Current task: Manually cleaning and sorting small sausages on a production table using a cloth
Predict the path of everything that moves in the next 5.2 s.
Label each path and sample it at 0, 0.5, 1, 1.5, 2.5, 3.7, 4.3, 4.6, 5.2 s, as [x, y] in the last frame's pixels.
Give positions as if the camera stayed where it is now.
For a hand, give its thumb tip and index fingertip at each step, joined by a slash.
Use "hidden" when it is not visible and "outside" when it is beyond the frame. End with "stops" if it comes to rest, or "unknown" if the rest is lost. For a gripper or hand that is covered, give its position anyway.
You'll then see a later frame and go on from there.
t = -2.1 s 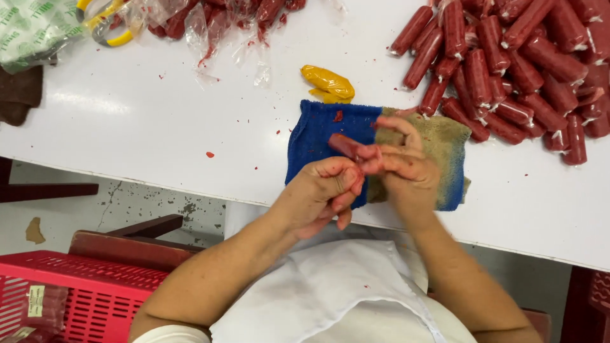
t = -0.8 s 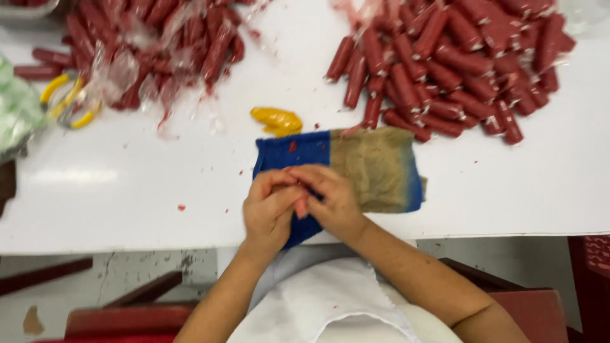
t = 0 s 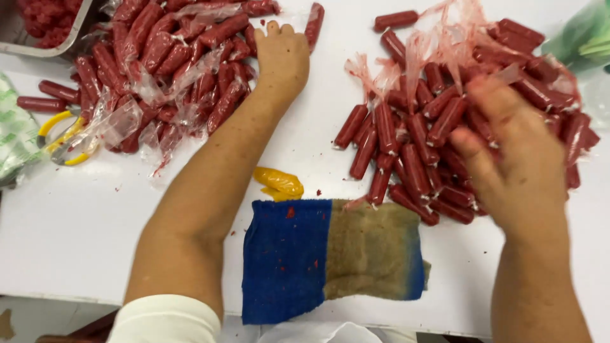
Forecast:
red sausage in plastic casing: [254, 40] [322, 247] [292, 267] [264, 259] [126, 217] [305, 275] [300, 286] [296, 279] [289, 257]
right hand: [455, 131]/[476, 81] [352, 171]/[336, 170] [344, 265]/[306, 228] [277, 262]/[278, 266] outside [309, 317]/[297, 329] [309, 290]/[305, 295] [311, 283]/[297, 279] [288, 241]/[293, 220]

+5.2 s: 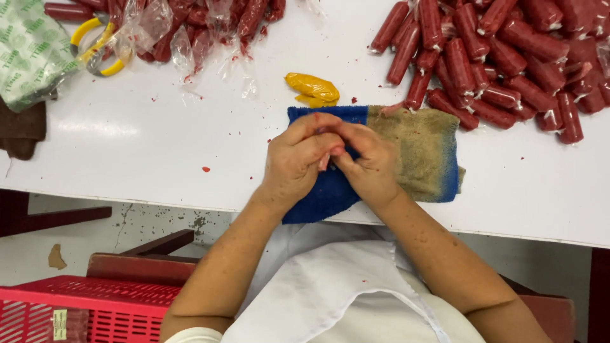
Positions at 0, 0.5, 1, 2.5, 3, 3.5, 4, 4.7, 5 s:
red sausage in plastic casing: [330, 156] [399, 99] hidden hidden hidden hidden hidden hidden hidden
red sausage in plastic casing: hidden hidden [315, 55] [322, 184] [252, 150] [153, 144] [207, 100] [331, 178] [341, 159]
left hand: [341, 146]/[345, 140] [305, 37]/outside [318, 67]/[299, 52] [326, 191]/[322, 195] [255, 153]/[263, 112] [153, 140]/[169, 137] [171, 92]/[167, 72] [233, 149]/[296, 158] [309, 193]/[314, 211]
right hand: [327, 145]/[332, 124] [404, 57]/[389, 63] [335, 178]/[326, 117] [416, 67]/[345, 118] [257, 127]/[276, 126] outside [236, 120]/[226, 118] [325, 179]/[326, 176] [319, 201]/[312, 195]

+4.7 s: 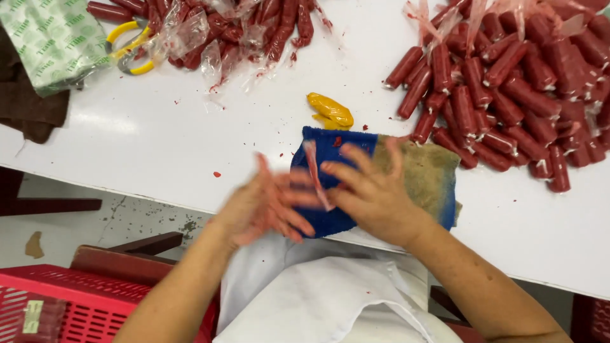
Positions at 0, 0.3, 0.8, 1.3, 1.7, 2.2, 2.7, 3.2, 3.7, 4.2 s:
crumpled yellow plastic piece: [330, 111] [330, 111] [330, 111] [330, 111] [330, 111] [330, 111] [340, 114] [328, 164] [343, 164] [250, 83]
red sausage in plastic casing: [339, 198] [348, 181] [328, 205] [332, 195] [334, 227] [345, 185] [369, 165] [368, 166] [371, 169] [356, 171]
left hand: [256, 161]/[310, 176] [315, 210]/[317, 228] [263, 189]/[262, 183] [329, 204]/[322, 185] [341, 198]/[344, 199] [347, 182]/[340, 202] [330, 120]/[336, 109] [340, 179]/[322, 151] [345, 173]/[332, 147] [371, 202]/[359, 173]
right hand: [334, 199]/[334, 196] [324, 219]/[318, 211] [319, 205]/[320, 195] [336, 198]/[333, 192] [371, 212]/[368, 212] [360, 189]/[353, 196] [389, 161]/[393, 152] [387, 159]/[389, 154] [385, 160]/[387, 154] [367, 188]/[356, 180]

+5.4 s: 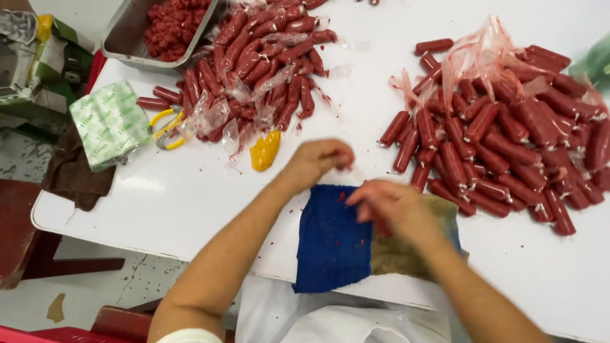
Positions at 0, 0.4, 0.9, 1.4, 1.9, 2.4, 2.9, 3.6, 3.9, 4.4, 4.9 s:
red sausage in plastic casing: hidden [291, 41] [366, 222] [376, 245] [356, 234] [353, 241] [326, 233] [245, 201] [229, 215] [235, 142] [338, 210]
left hand: [348, 160]/[354, 157] [301, 55]/[296, 48] [354, 240]/[370, 207] [350, 182]/[352, 159] [360, 255]/[361, 210] [372, 248]/[354, 249] [346, 251]/[340, 224] [253, 207]/[263, 189] [229, 213]/[240, 214] [214, 133]/[220, 128] [281, 223]/[291, 205]
right hand: [367, 188]/[353, 199] [498, 146]/[512, 111] [400, 191]/[401, 173] [395, 210]/[371, 190] [432, 185]/[424, 153] [408, 243]/[382, 218] [345, 222]/[338, 231] [264, 156]/[277, 163] outside [245, 142]/[236, 151] [340, 208]/[342, 214]

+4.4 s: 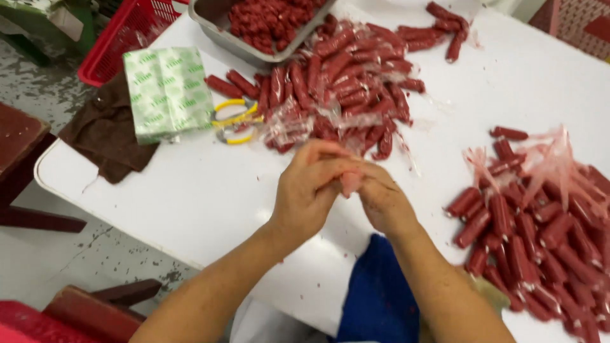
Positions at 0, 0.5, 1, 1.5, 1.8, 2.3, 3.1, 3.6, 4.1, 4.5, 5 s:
red sausage in plastic casing: [349, 181] [448, 295] [406, 325] [424, 293] [426, 319] [413, 318] outside outside outside hidden hidden
red sausage in plastic casing: [401, 103] [401, 103] [401, 103] [401, 103] [401, 103] [401, 103] [401, 103] [401, 103] [401, 103] [397, 156] [432, 293]
left hand: [349, 172]/[355, 168] [403, 302]/[415, 282] outside [428, 322]/[425, 317] [431, 332]/[428, 310] [414, 335]/[412, 321] outside/[458, 325] outside [412, 184]/[419, 163] [396, 184]/[392, 181] [471, 253]/[454, 207]
right hand: [345, 179]/[332, 184] [436, 286]/[428, 289] outside [443, 319]/[434, 321] [429, 327]/[422, 330] [422, 323]/[419, 311] [438, 341]/[408, 302] outside/[415, 320] outside/[604, 229] [466, 297]/[483, 259] [485, 268]/[451, 242]

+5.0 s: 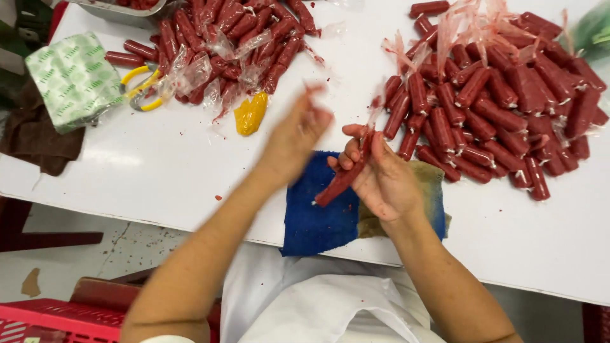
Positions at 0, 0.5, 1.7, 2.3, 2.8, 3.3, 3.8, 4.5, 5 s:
red sausage in plastic casing: [343, 178] [343, 196] [253, 198] [203, 181] [230, 101] [337, 183] [343, 250] [329, 204] [348, 221]
left hand: [341, 122]/[327, 88] [350, 206]/[341, 204] [270, 222]/[293, 192] [214, 176]/[218, 183] [216, 77]/[217, 70] [230, 170]/[249, 155] [312, 244]/[325, 245] [333, 211]/[332, 222] [358, 229]/[340, 217]
right hand: [374, 136]/[346, 126] [378, 192]/[374, 148] [295, 164]/[297, 172] outside [252, 108]/[244, 113] [329, 184]/[330, 186] [346, 248]/[341, 259] [361, 205]/[343, 215] [362, 225]/[348, 216]

